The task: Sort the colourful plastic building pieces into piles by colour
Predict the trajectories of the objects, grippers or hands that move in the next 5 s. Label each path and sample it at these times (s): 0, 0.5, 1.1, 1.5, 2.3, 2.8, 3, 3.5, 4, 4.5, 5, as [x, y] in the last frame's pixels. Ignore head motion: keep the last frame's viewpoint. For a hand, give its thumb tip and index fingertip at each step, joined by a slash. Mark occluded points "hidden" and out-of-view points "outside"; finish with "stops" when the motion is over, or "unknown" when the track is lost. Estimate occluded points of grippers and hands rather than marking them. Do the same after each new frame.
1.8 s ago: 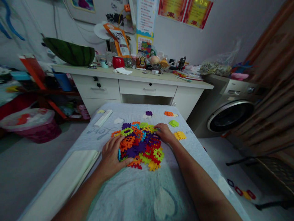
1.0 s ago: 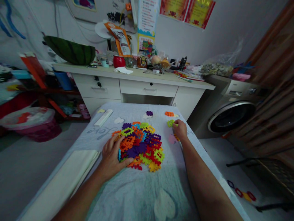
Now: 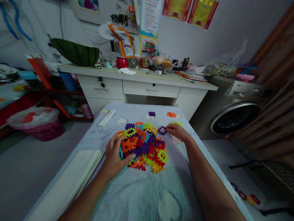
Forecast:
purple plastic frame piece: [162, 130] [156, 118] [152, 113] [151, 114] [151, 114] [151, 114] [151, 114] [151, 114] [151, 114] [151, 114] hidden
yellow plastic frame piece: hidden [153, 130] [153, 130] [152, 131] [181, 137] stops
purple plastic piece: hidden hidden hidden hidden [160, 144] [160, 144] [160, 144] [160, 144] [161, 144] [157, 118] [149, 113]
left hand: [132, 153]/[126, 136] [127, 148]/[124, 136] [127, 149]/[124, 137] [128, 149]/[125, 137] [129, 150]/[126, 137] [129, 150]/[126, 137] [130, 150]/[126, 138] [131, 152]/[126, 138] stops
right hand: [166, 131]/[165, 132] [159, 119]/[159, 119] [156, 119]/[155, 117] [156, 134]/[154, 131] [184, 133]/[182, 137] [186, 137]/[183, 135] [180, 141]/[180, 140] [170, 141]/[168, 138] [166, 143]/[164, 143] [162, 120]/[161, 121] [152, 117]/[150, 115]

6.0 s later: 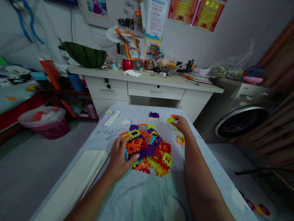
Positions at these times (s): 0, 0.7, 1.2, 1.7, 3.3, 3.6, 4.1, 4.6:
lime green plastic piece: [171, 120] [178, 126] [178, 126] [178, 126] [178, 126] [178, 126] hidden hidden
lime green plastic piece: [151, 127] [151, 127] [152, 127] [156, 125] hidden [182, 127] stops
yellow plastic piece: hidden hidden hidden hidden [159, 132] [159, 132] [159, 131] [171, 124]
left hand: [136, 153]/[130, 138] [135, 153]/[130, 138] [128, 148]/[128, 139] [127, 148]/[128, 139] [129, 148]/[129, 139] [129, 148]/[129, 139] [127, 148]/[129, 139] [130, 148]/[129, 140]
right hand: [171, 123]/[172, 119] [175, 122]/[175, 119] [157, 128]/[153, 123] [160, 125]/[158, 123] unknown

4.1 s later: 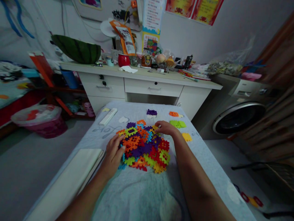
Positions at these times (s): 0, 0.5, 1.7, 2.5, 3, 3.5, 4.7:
yellow plastic piece: [156, 128] [168, 121] [175, 135] [179, 137] [181, 138] stops
red plastic window piece: [164, 145] [164, 145] [164, 145] [169, 143] [181, 142] [188, 153] [191, 155]
left hand: [123, 146]/[125, 137] [126, 146]/[125, 138] [127, 146]/[126, 137] [127, 146]/[127, 138] [127, 146]/[127, 138] [128, 146]/[127, 138] [130, 148]/[128, 139]
right hand: [156, 131]/[155, 128] [172, 121]/[168, 121] [171, 136]/[169, 134] [169, 141]/[167, 139] [183, 142]/[182, 142] [190, 159]/[190, 157] [170, 151]/[165, 149]

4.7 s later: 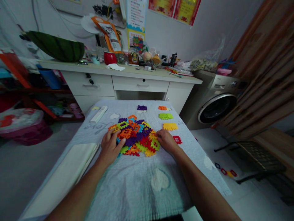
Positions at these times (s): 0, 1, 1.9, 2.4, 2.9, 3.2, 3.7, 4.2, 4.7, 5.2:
yellow plastic piece: [154, 134] [174, 126] [173, 126] [173, 126] hidden hidden hidden hidden hidden hidden
lime green plastic window piece: [155, 144] [155, 144] [156, 143] [162, 139] [174, 124] [168, 116] stops
red plastic window piece: hidden hidden hidden [154, 146] [154, 146] [154, 146] [154, 146] [154, 146] [155, 141] [182, 135]
right hand: [159, 138]/[155, 138] [179, 129]/[177, 124] [156, 144]/[155, 139] [163, 134]/[162, 132] [177, 124]/[178, 121] [169, 116]/[170, 114] [168, 116]/[167, 113] [157, 143]/[156, 137] [159, 144]/[155, 142] [181, 130]/[181, 132]

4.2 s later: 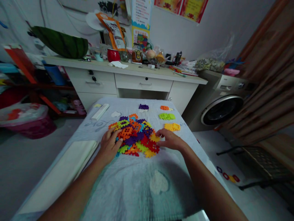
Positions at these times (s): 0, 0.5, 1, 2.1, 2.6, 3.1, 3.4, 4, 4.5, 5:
red plastic window piece: [154, 147] [156, 142] [184, 137] [180, 140] stops
solid yellow plastic piece: [155, 138] [155, 138] [155, 138] [155, 138] [157, 140] [162, 135] [171, 128] [176, 126] stops
right hand: [158, 144]/[156, 137] [160, 145]/[156, 143] [183, 132]/[182, 133] [181, 135]/[181, 134] [155, 144]/[156, 137] [163, 136]/[161, 138] [175, 127]/[171, 127] [181, 127]/[180, 125] [175, 126]/[174, 123] [153, 134]/[149, 127]

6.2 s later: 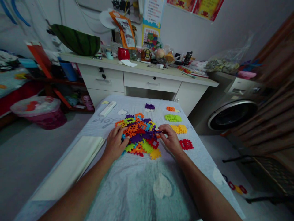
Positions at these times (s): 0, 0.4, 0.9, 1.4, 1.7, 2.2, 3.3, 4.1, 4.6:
purple plastic piece: [155, 133] [154, 134] [152, 135] [152, 131] [154, 117] [153, 105] [151, 106] stops
right hand: [161, 133]/[159, 133] [158, 138]/[156, 136] [156, 137]/[155, 135] [157, 133]/[155, 132] [158, 119]/[156, 118] [155, 108]/[154, 106] [154, 124]/[151, 122] [155, 119]/[155, 118] [157, 123]/[157, 121]

